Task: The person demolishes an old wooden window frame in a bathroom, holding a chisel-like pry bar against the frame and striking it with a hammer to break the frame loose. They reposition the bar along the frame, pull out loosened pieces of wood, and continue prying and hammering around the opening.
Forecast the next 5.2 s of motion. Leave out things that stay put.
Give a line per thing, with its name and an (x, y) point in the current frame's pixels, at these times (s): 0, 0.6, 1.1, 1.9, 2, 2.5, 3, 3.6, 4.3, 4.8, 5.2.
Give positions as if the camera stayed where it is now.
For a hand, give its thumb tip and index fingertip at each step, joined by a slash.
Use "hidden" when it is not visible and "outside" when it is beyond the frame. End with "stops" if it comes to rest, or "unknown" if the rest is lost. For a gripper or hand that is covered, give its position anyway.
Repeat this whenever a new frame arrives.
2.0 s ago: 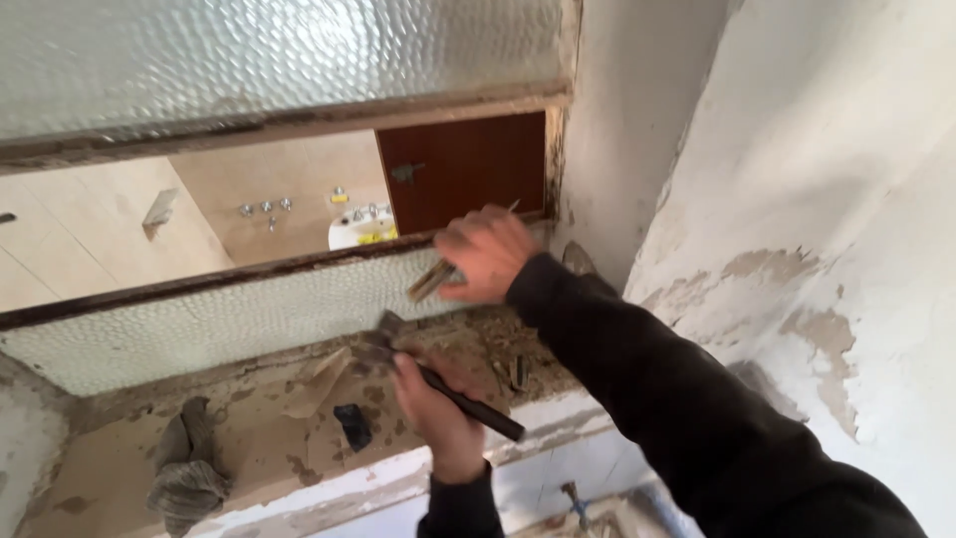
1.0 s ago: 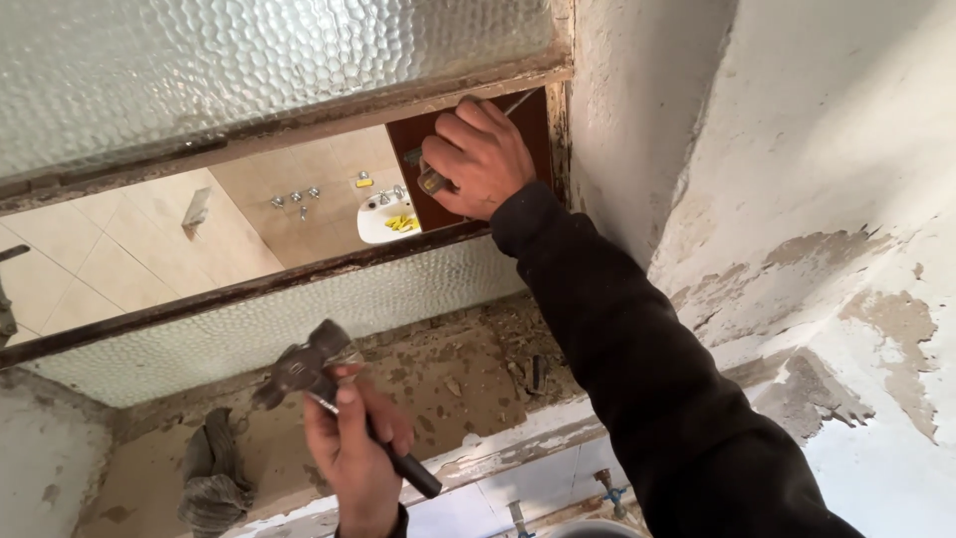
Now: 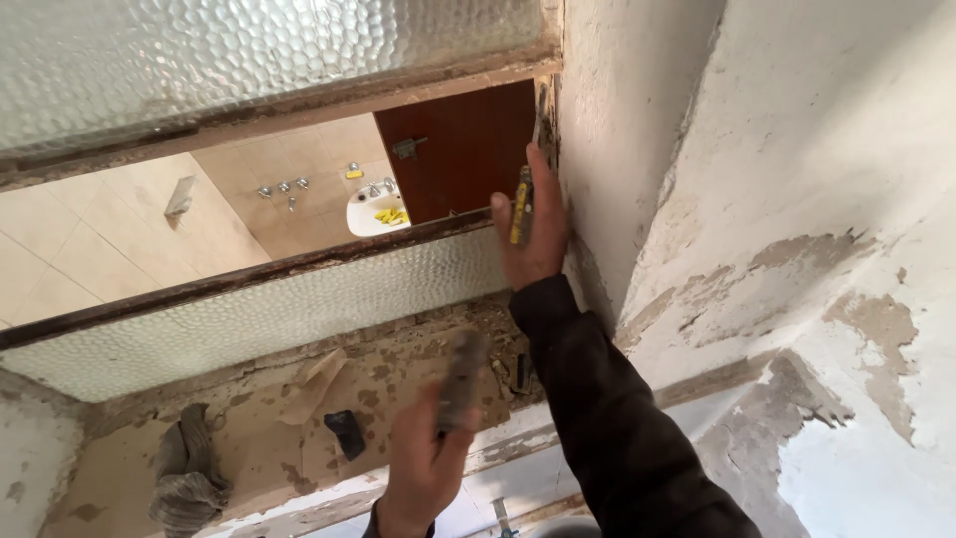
ball-peen hammer with black handle: (457, 392) (499, 297) (519, 291) (506, 269) (508, 272) (568, 329) (502, 255) (524, 278) (498, 254) (504, 266) (403, 471)
screwdriver with yellow handle: (526, 187) (540, 184) (545, 176) (540, 170) (535, 172) (544, 164) (541, 156) (546, 165) (538, 161) (543, 163) (493, 219)
left hand: (460, 404)/(470, 375) (513, 293)/(538, 271) (547, 303)/(559, 271) (533, 273)/(545, 262) (546, 276)/(536, 238) (593, 299)/(609, 294) (548, 264)/(539, 226) (562, 275)/(571, 260) (521, 243)/(535, 228) (534, 264)/(546, 272) (420, 466)/(406, 445)
right hand: (494, 195)/(532, 148) (536, 192)/(546, 144) (537, 182)/(547, 146) (535, 175)/(540, 140) (531, 178)/(543, 141) (537, 161)/(545, 128) (532, 163)/(542, 129) (537, 160)/(542, 132) (531, 158)/(535, 128) (533, 158)/(537, 130) (464, 230)/(468, 202)

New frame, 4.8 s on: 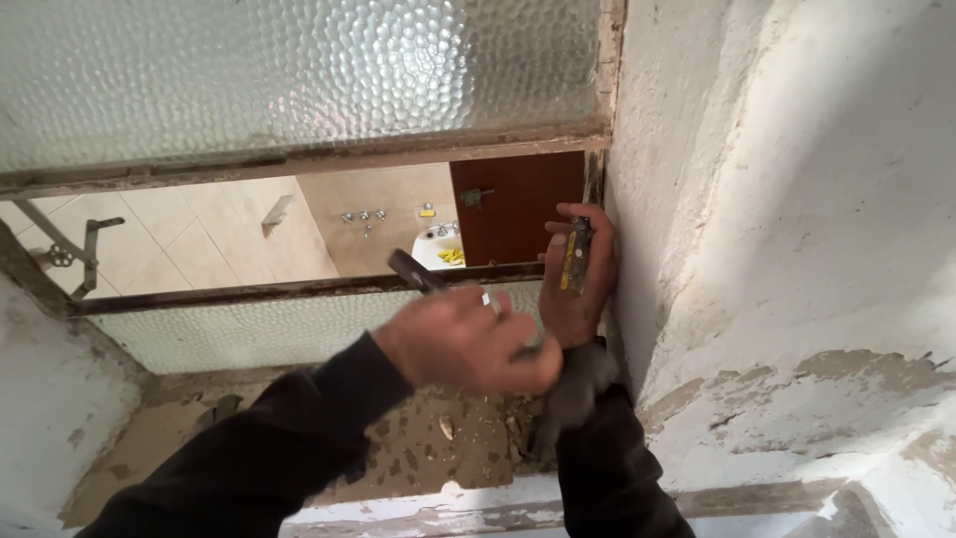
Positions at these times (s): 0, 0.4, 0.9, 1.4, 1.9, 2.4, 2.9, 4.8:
ball-peen hammer with black handle: (508, 332) (375, 513) outside (17, 516) (57, 473) (66, 463) (61, 461) (269, 520)
screwdriver with yellow handle: (578, 236) (519, 282) (103, 484) (64, 448) (64, 448) (64, 448) (64, 448) (539, 235)
left hand: (538, 335)/(546, 345) (392, 512)/(383, 487) outside (42, 489)/(7, 463) (70, 456)/(60, 448) (76, 450)/(70, 441) (71, 448)/(65, 436) outside/(311, 531)
right hand: (561, 232)/(570, 206) (482, 289)/(490, 264) outside (52, 219)/(88, 218) (114, 197)/(123, 196) (49, 198)/(75, 205) (6, 189)/(46, 199) (476, 244)/(494, 256)

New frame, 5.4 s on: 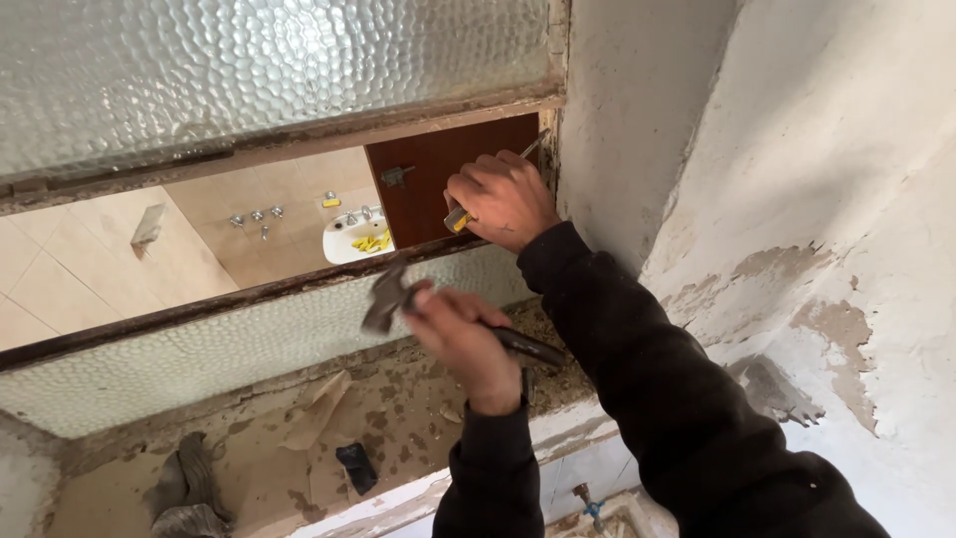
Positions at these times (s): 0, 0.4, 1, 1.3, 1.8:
ball-peen hammer with black handle: (441, 317) (468, 298) (395, 410) (360, 406) (298, 483)
screwdriver with yellow handle: (490, 191) (490, 187) (496, 194) (483, 207) (464, 203)
left hand: (432, 282)/(446, 269) (451, 277)/(460, 264) (394, 395)/(408, 387) (369, 409)/(395, 392) (296, 475)/(324, 454)
right hand: (458, 204)/(466, 200) (459, 206)/(464, 197) (464, 224)/(473, 205) (456, 233)/(466, 222) (425, 220)/(446, 211)

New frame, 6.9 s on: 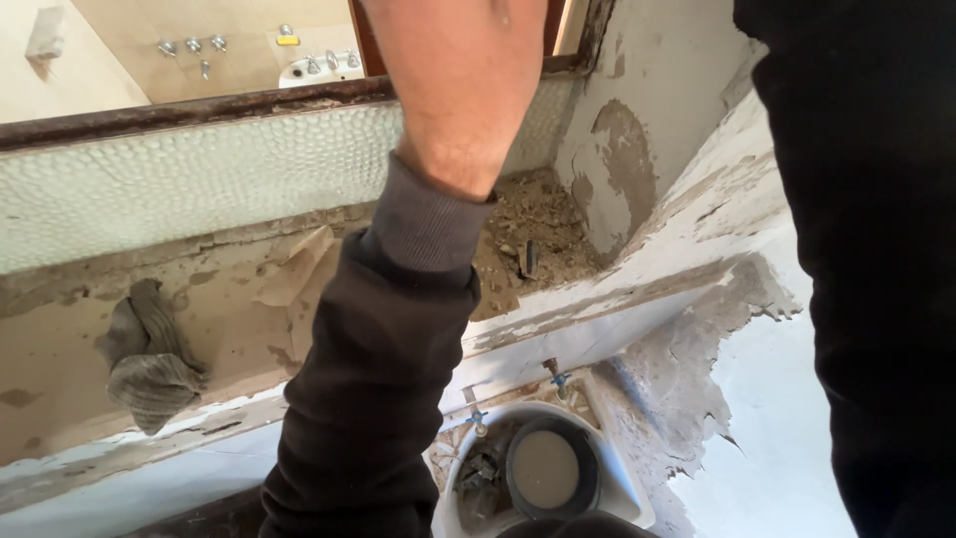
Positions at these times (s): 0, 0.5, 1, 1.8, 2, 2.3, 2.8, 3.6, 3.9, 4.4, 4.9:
ball-peen hammer with black handle: hidden hidden outside (493, 180) (534, 144) (462, 165) (506, 99) (420, 96) (419, 90) (463, 46) (421, 77)

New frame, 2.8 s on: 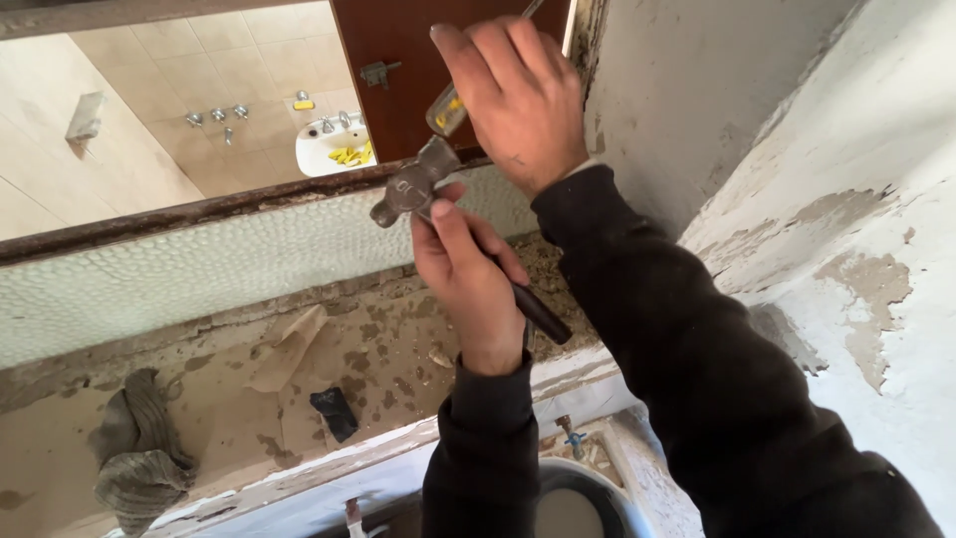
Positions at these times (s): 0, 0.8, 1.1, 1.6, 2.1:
ball-peen hammer with black handle: (456, 232) (371, 235) (370, 228) (417, 178) (377, 211)
screwdriver with yellow handle: (475, 78) (467, 45) (462, 38) (459, 31) (451, 41)
left hand: (440, 205)/(465, 191) (333, 219)/(346, 196) (339, 216)/(348, 190) (408, 159)/(428, 143) (359, 212)/(373, 184)
right hand: (474, 64)/(450, 26) (450, 43)/(437, 23) (439, 37)/(428, 17) (440, 24)/(434, 7) (431, 29)/(425, 14)

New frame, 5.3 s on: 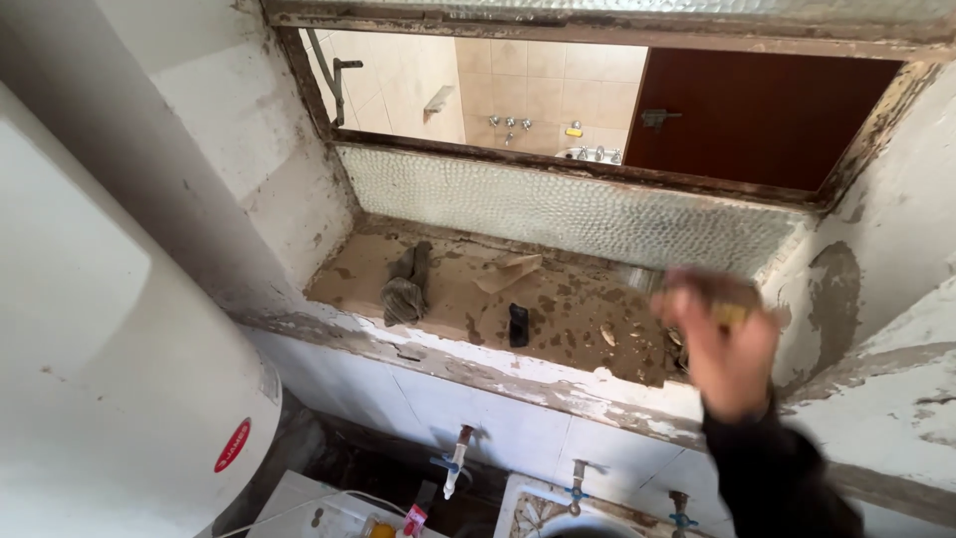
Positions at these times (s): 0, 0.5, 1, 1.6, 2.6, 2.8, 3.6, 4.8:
ball-peen hammer with black handle: hidden hidden outside (570, 138) (585, 149) (589, 152) hidden (403, 410)
screwdriver with yellow handle: (714, 311) (621, 163) (597, 145) (606, 146) (608, 169) (608, 173) hidden (602, 163)
right hand: (677, 300)/(669, 297) (607, 156)/(621, 157) (580, 143)/(609, 154) (583, 161)/(608, 142) (584, 169)/(609, 178) (586, 168)/(611, 177) (582, 168)/(594, 169) (574, 173)/(606, 178)

